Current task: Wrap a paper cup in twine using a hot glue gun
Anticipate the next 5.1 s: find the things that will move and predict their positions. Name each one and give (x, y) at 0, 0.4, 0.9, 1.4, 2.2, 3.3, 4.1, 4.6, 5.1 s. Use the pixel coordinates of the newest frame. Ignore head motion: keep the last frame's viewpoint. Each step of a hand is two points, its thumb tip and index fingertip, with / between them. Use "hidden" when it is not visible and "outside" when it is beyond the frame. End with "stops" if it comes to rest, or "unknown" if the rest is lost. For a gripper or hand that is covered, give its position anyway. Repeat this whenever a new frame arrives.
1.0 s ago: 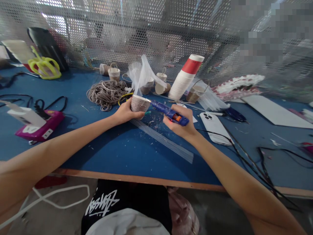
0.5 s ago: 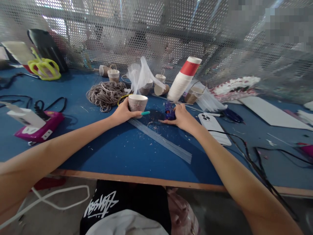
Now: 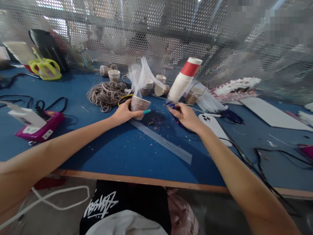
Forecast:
twine-wrapped paper cup: (139, 107) (140, 106) (139, 106) (139, 106) (140, 106) (139, 106) (138, 103) (134, 95) hidden
blue hot glue gun: (174, 109) (189, 97) (169, 109) (168, 109) (165, 112) (166, 111) (176, 118) (176, 118) hidden
sheer white ribbon strip: (162, 140) (162, 140) (162, 140) (162, 140) (162, 140) (162, 140) (162, 140) (163, 142) (183, 125)
left hand: (144, 112)/(138, 102) (145, 111)/(138, 104) (145, 112)/(139, 106) (145, 112)/(139, 106) (145, 112)/(139, 106) (144, 112)/(139, 106) (143, 110)/(137, 100) (141, 102)/(131, 92) unknown
right hand: (168, 107)/(172, 111) (185, 93)/(177, 107) (157, 113)/(162, 116) (157, 114)/(162, 114) (156, 118)/(162, 118) (156, 116)/(162, 116) (167, 124)/(176, 115) (133, 127)/(141, 121) (163, 114)/(166, 117)

